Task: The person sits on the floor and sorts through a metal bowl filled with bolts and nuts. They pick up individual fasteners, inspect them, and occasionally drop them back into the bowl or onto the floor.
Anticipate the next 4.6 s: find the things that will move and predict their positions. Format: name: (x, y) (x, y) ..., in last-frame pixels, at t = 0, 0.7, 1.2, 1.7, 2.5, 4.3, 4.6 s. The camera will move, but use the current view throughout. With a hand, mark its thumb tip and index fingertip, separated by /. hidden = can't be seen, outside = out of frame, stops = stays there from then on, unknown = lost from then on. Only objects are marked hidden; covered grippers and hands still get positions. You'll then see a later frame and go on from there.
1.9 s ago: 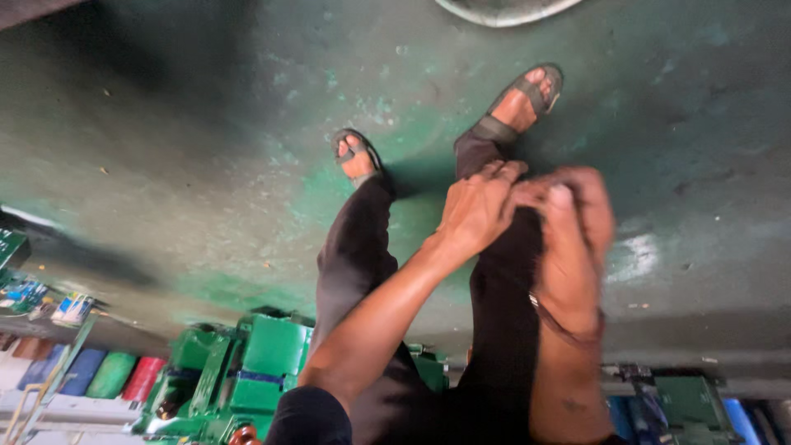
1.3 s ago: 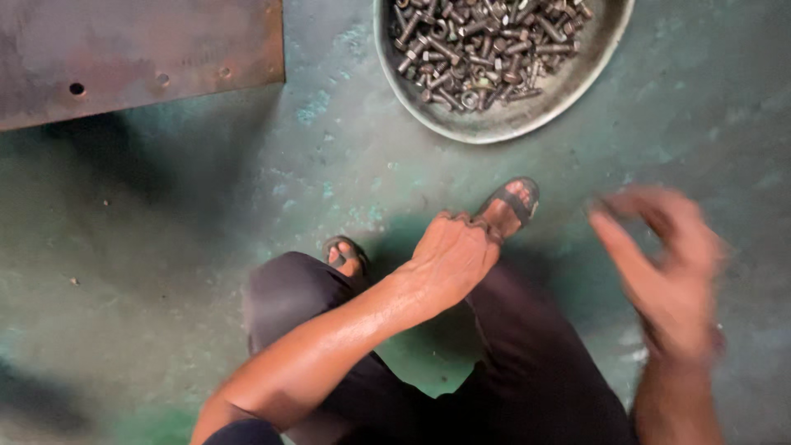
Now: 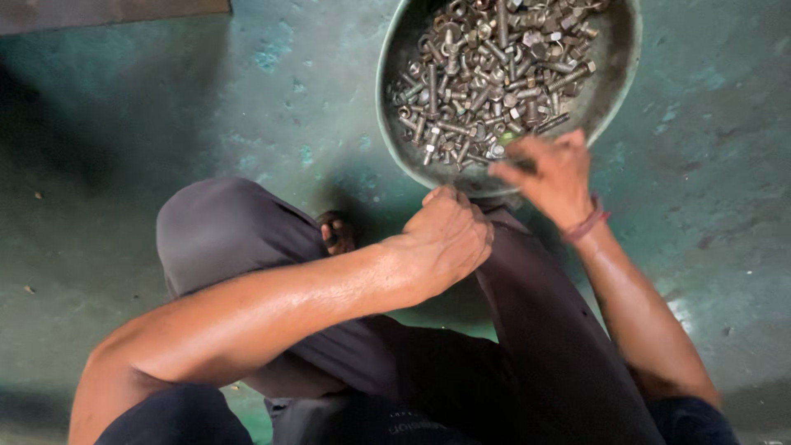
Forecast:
steel hex bolt: hidden hidden (532, 72) (513, 156) (487, 173) (470, 179) (485, 153)
left hand: (464, 253)/(454, 248) (456, 253)/(446, 249) (456, 237)/(460, 220) (486, 180)/(496, 149) (479, 182)/(465, 178) (465, 195)/(469, 187) (480, 168)/(503, 159)
right hand: (496, 174)/(512, 156) (511, 105)/(520, 87) (538, 92)/(540, 79) (537, 155)/(521, 163) (497, 174)/(490, 188) (529, 41)/(542, 30) unknown

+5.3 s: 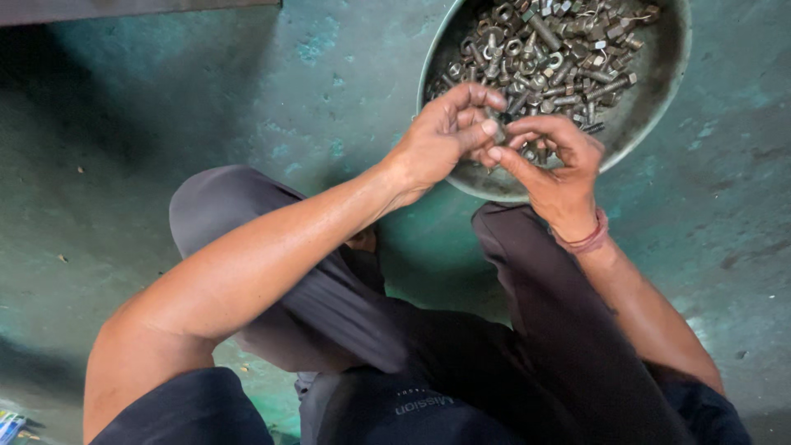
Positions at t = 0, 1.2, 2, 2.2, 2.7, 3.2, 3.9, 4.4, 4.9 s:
steel hex bolt: (497, 127) (499, 139) hidden hidden hidden hidden (615, 124) hidden hidden
thin bent wire: hidden hidden hidden hidden (597, 96) (589, 129) (625, 94) (601, 86) (569, 89)
left hand: (493, 127)/(503, 108) (486, 140)/(503, 141) (494, 166)/(492, 155) (492, 168)/(491, 157) (510, 98)/(516, 81) (524, 87)/(529, 48) (547, 94)/(558, 61) (554, 93)/(553, 65) (551, 98)/(554, 98)

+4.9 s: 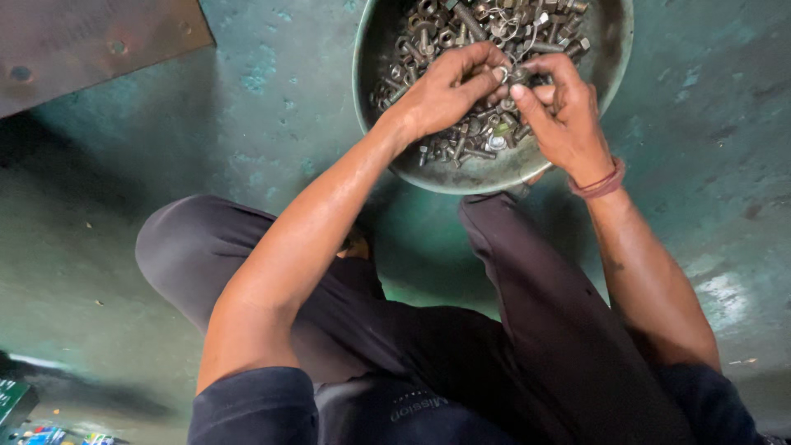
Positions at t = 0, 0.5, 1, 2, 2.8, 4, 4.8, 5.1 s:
thin bent wire: (522, 64) (527, 74) (553, 84) (556, 101) (553, 108) (570, 116) (562, 127) (561, 130)
left hand: (503, 79)/(509, 76) (493, 99)/(501, 82) (507, 98)/(513, 84) (499, 98)/(507, 84) (512, 89)/(511, 75) (510, 101)/(515, 88) (514, 109)/(517, 93) (511, 94)/(521, 90)
right hand: (516, 94)/(529, 73) (523, 86)/(520, 80) (558, 64)/(553, 71) (538, 103)/(534, 119) (534, 114)/(540, 111) (531, 122)/(542, 124) (520, 136)/(530, 138) (520, 142)/(527, 141)

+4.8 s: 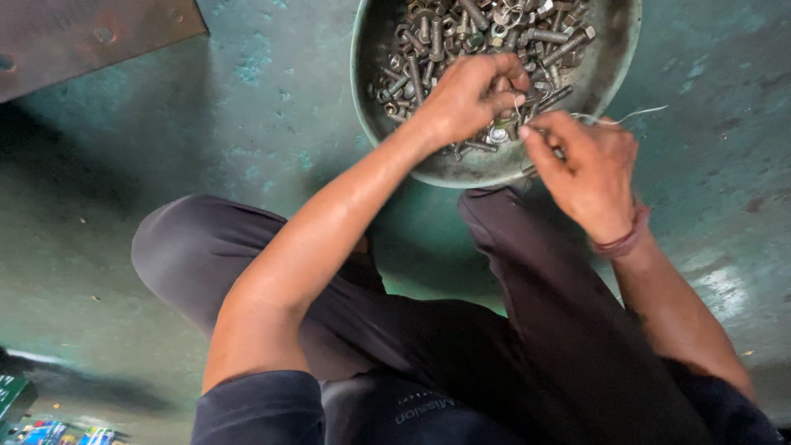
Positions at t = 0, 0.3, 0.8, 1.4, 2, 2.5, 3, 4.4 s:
thin bent wire: (569, 119) (567, 122) (558, 128) (599, 103) (555, 68) (540, 72) (544, 100) (560, 105)
left hand: (517, 100)/(520, 83) (514, 84)/(524, 79) (502, 93)/(524, 79) (493, 107)/(513, 99) (498, 99)/(516, 87) (516, 108)/(515, 99) (511, 117)/(523, 105) (511, 124)/(520, 128)
right hand: (525, 130)/(534, 131) (524, 136)/(532, 135) (526, 141)/(531, 138) (562, 110)/(566, 115) (502, 137)/(510, 136) (552, 84)/(550, 90) (554, 99)/(568, 110) (577, 105)/(587, 114)

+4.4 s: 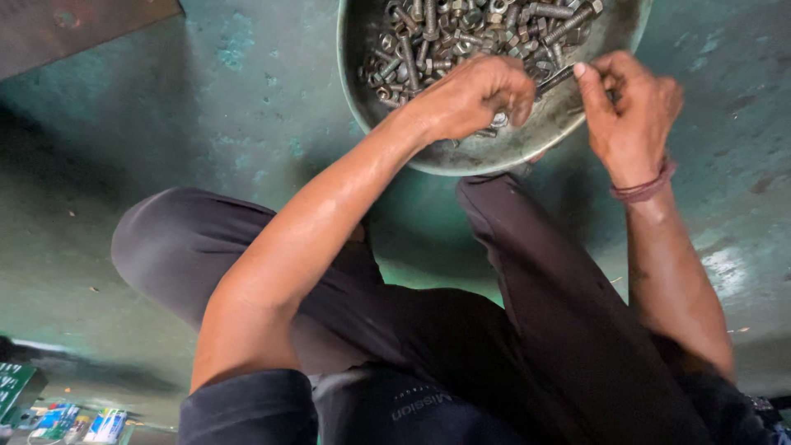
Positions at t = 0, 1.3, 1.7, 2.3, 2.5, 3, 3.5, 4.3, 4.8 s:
steel hex bolt: hidden hidden (539, 137) (532, 134) (533, 127) (533, 127) (533, 129) (523, 144) (539, 150)
thin bent wire: (562, 77) (531, 124) (522, 94) (521, 108) (523, 106) (523, 103) (523, 122) (517, 124) (523, 153)
left hand: (510, 100)/(520, 104) (507, 115)/(533, 80) (509, 77)/(502, 64) (500, 54)/(482, 31) (506, 90)/(507, 59) (502, 88)/(502, 75) (498, 101)/(506, 76) (503, 100)/(515, 66) (505, 109)/(511, 105)
right hand: (581, 76)/(591, 86) (537, 127)/(538, 129) (533, 103)/(528, 119) (531, 92)/(521, 111) (533, 88)/(523, 109) (535, 86)/(527, 105) (535, 86)/(525, 105) (521, 104)/(518, 116) (534, 110)/(514, 128)

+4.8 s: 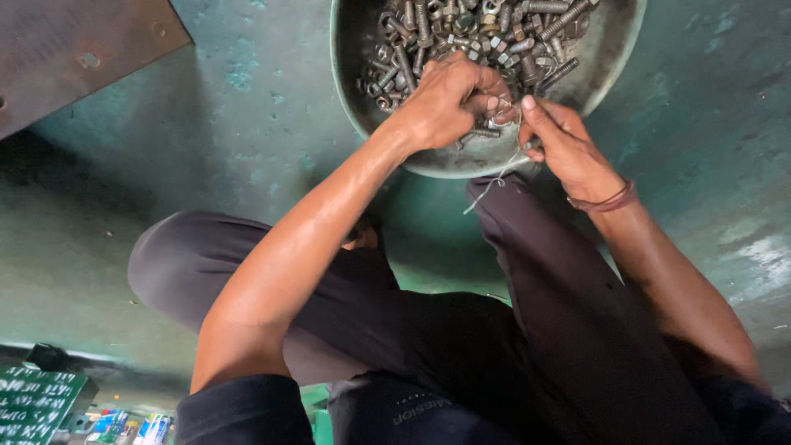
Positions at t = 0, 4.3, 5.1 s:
steel hex bolt: (531, 145) (562, 133) (576, 110)
thin bent wire: (515, 148) (565, 88) (549, 94)
right hand: (524, 105)/(506, 123) (569, 105)/(555, 116) (581, 83)/(579, 98)

